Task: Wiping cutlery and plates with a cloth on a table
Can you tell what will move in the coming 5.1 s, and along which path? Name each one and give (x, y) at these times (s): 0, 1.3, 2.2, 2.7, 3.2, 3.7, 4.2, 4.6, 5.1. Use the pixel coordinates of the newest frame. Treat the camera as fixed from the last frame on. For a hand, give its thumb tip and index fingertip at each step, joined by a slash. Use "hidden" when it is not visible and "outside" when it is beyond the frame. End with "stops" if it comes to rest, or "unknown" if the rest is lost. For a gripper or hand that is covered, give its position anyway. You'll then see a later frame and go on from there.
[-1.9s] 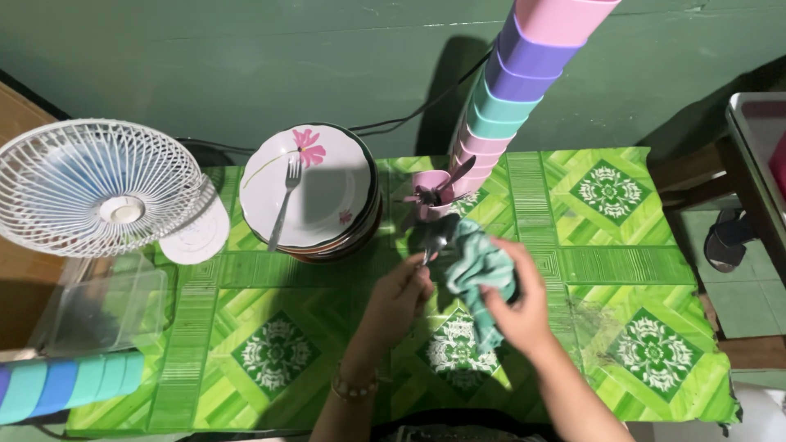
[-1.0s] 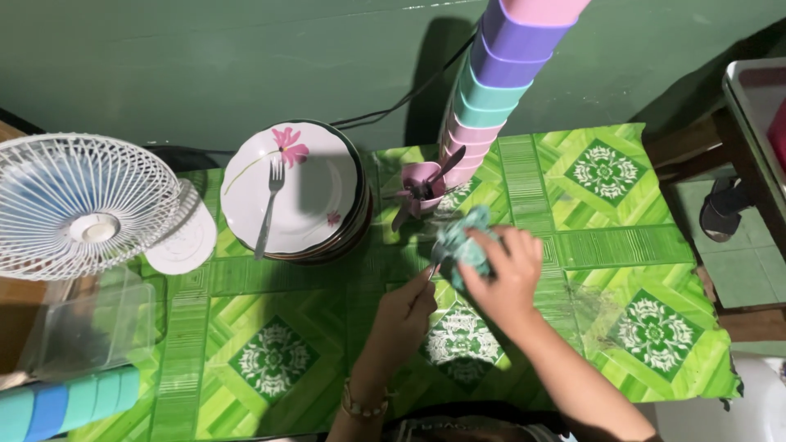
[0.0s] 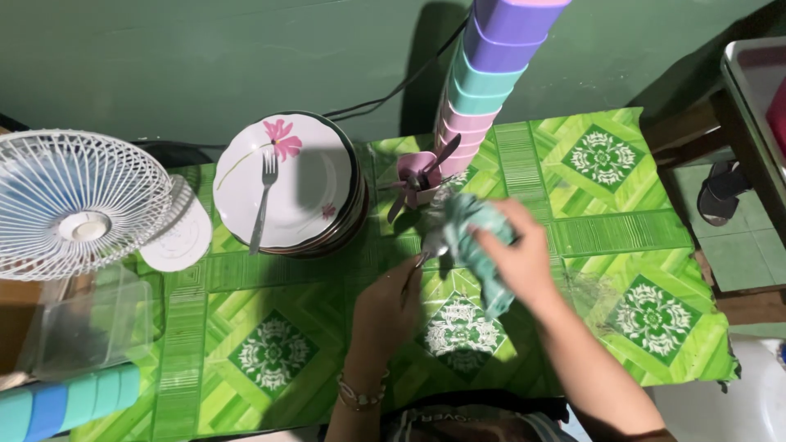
teal cloth: (476, 239) (430, 258) (443, 241) (456, 235) (447, 249) (461, 231) (440, 252) (446, 251) (458, 236)
left hand: (420, 277)/(425, 255) (419, 289)/(413, 284) (422, 284)/(425, 268) (421, 283)/(429, 262) (424, 282)/(441, 268) (429, 280)/(441, 274) (420, 284)/(432, 274) (421, 280)/(430, 269) (419, 281)/(430, 265)
right hand: (478, 229)/(474, 212) (421, 290)/(425, 258) (443, 248)/(459, 238) (455, 234)/(465, 215) (437, 264)/(447, 242) (449, 237)/(461, 222) (434, 272)/(435, 252) (438, 264)/(442, 248) (451, 242)/(462, 228)

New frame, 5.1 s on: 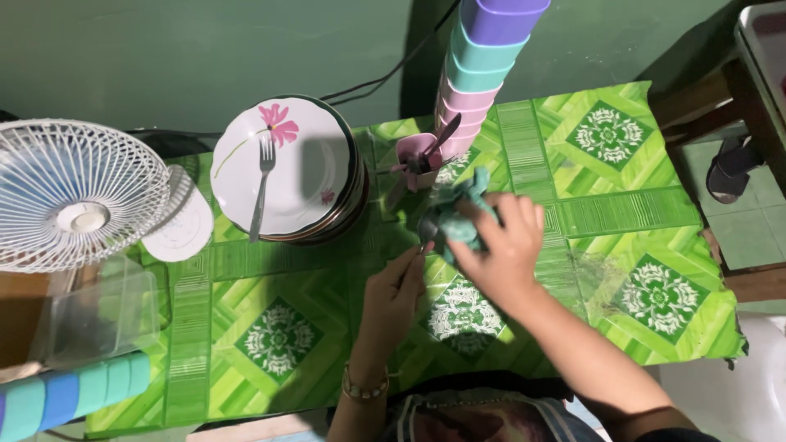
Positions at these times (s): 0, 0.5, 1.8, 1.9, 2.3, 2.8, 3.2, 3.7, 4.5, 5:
teal cloth: (458, 219) (442, 229) (439, 211) (426, 219) (427, 201) (453, 171) (461, 172) (461, 182) (438, 198) (435, 211)
metal spoon: (421, 248) hidden hidden hidden hidden (419, 220) (420, 225) (427, 222) (422, 234) (419, 238)
left hand: (419, 264)/(430, 249) (421, 263)/(428, 252) (423, 255)/(425, 234) (420, 263)/(418, 250) (417, 248)/(418, 230) (419, 230)/(420, 213) (422, 241)/(422, 223) (418, 244)/(433, 229) (419, 247)/(433, 236) (420, 252)/(430, 244)
right hand: (451, 224)/(462, 210) (430, 245)/(434, 227) (433, 228)/(444, 191) (418, 247)/(421, 224) (413, 223)/(425, 200) (449, 172)/(456, 155) (456, 167)/(467, 146) (450, 189)/(473, 176) (433, 222)/(438, 211) (431, 234)/(436, 219)

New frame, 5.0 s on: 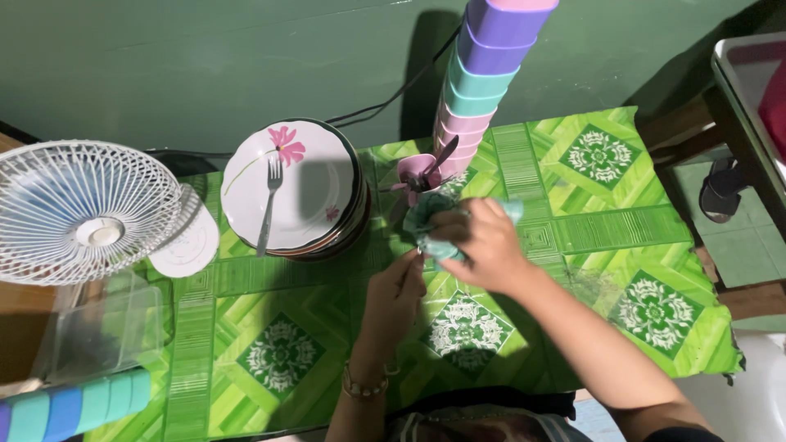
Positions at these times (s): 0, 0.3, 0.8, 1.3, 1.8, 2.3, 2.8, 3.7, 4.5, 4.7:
teal cloth: (434, 226) (429, 227) (445, 207) (491, 196) (445, 215) (424, 233) (427, 233) (429, 232) (448, 209) (467, 207)
metal spoon: (419, 252) (418, 250) (417, 246) (428, 241) (419, 251) hidden hidden hidden (421, 247) (429, 231)
left hand: (421, 265)/(430, 257) (414, 264)/(429, 269) (414, 262)/(427, 251) (427, 267)/(430, 248) (422, 265)/(420, 251) (418, 273)/(412, 268) (420, 272)/(417, 263) (402, 262)/(423, 255) (423, 263)/(432, 251) (424, 251)/(430, 240)
right hand: (430, 247)/(435, 234) (427, 258)/(429, 241) (440, 231)/(445, 219) (485, 187)/(505, 169) (442, 238)/(453, 214) (411, 264)/(414, 242) (417, 260)/(425, 236) (426, 254)/(426, 235) (446, 211)/(451, 199) (466, 202)/(467, 186)

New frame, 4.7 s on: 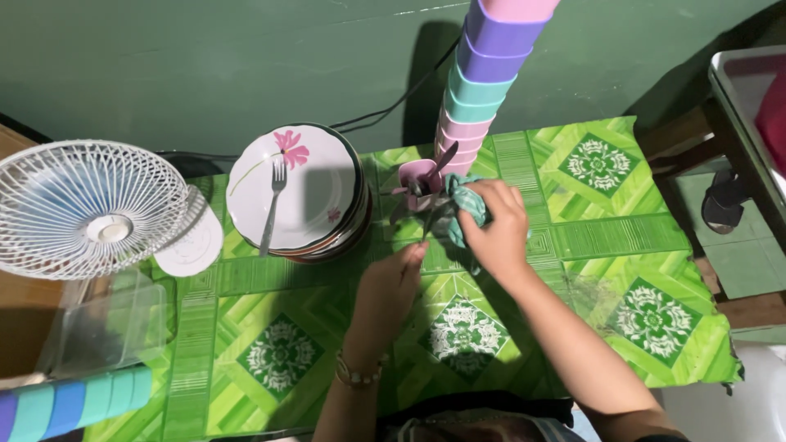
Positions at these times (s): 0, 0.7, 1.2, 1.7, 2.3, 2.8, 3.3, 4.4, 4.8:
teal cloth: (464, 211) (460, 227) (451, 235) (340, 253) (382, 239) (439, 220) (431, 227) stops
metal fork: (273, 204) (273, 204) (273, 204) (260, 200) (313, 214) (412, 245) hidden hidden (412, 247)
left hand: (420, 252)/(428, 243) (427, 192)/(421, 188) (387, 179)/(378, 178) (265, 221)/(258, 225) (330, 232)/(319, 227) (412, 268)/(421, 244) (415, 266)/(428, 270) (401, 268)/(410, 241) (405, 269)/(410, 244)
right hand: (463, 207)/(464, 191) (456, 225)/(456, 206) (445, 227)/(446, 210) (333, 246)/(331, 220) (371, 221)/(372, 202) (436, 230)/(436, 214) (418, 254)/(416, 233) (441, 235)/(438, 226) (428, 248)/(427, 233)

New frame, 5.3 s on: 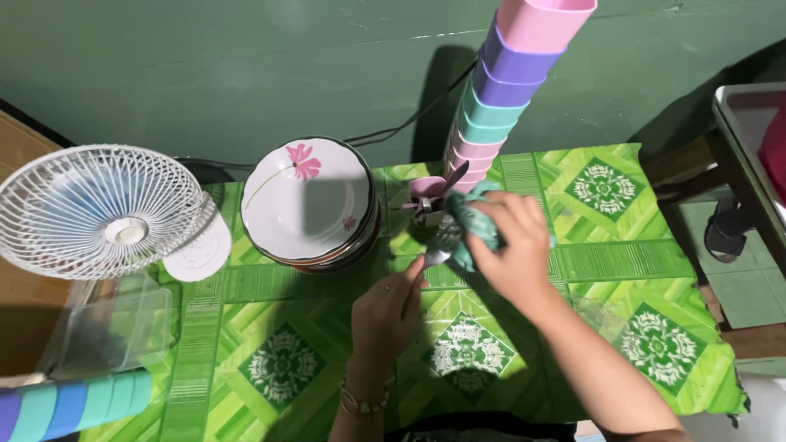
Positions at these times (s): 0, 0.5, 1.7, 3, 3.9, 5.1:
teal cloth: (472, 226) (469, 227) (458, 231) (454, 241) (452, 235) (491, 221)
left hand: (421, 281)/(424, 259) (426, 277)/(423, 262) (428, 273)/(438, 258) (427, 271)/(438, 267) (421, 269)/(434, 261) (433, 278)/(444, 308)
right hand: (472, 223)/(472, 204) (469, 243)/(470, 234) (457, 240)/(461, 243) (445, 253)/(438, 244) (444, 244)/(443, 234) (510, 178)/(500, 180)

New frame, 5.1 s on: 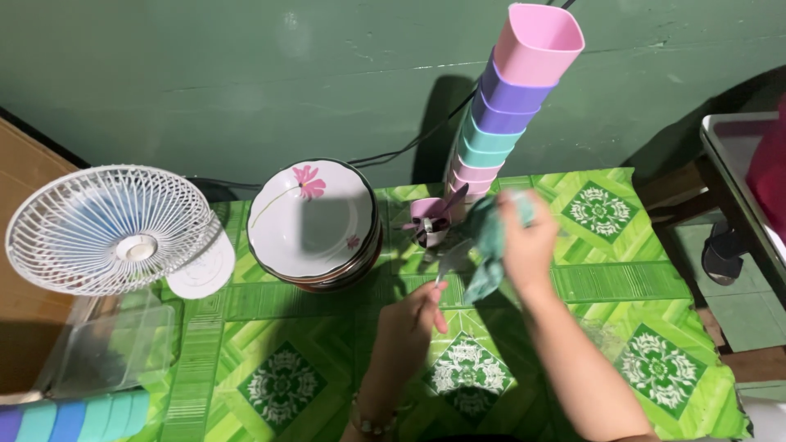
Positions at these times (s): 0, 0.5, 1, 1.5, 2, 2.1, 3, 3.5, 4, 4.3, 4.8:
teal cloth: (489, 241) (475, 240) (494, 226) (499, 231) (462, 258) (464, 258) (466, 255) (463, 255) (459, 264) (475, 253) (492, 245)
left hand: (433, 296)/(444, 325) (432, 297)/(450, 291) (433, 298)/(446, 287) (425, 297)/(432, 278) (427, 298)/(428, 281) (427, 301)/(430, 281) (434, 297)/(447, 313) (429, 296)/(443, 286) (434, 296)/(448, 304) (426, 296)/(437, 284) (422, 300)/(426, 283)
right hand: (506, 200)/(496, 201) (462, 250)/(473, 237) (484, 222)/(495, 210) (492, 217)/(506, 190) (452, 271)/(462, 257) (455, 266)/(465, 257) (455, 272)/(461, 260) (455, 267)/(463, 248) (452, 274)/(459, 264) (472, 253)/(475, 251) (484, 234)/(495, 213)

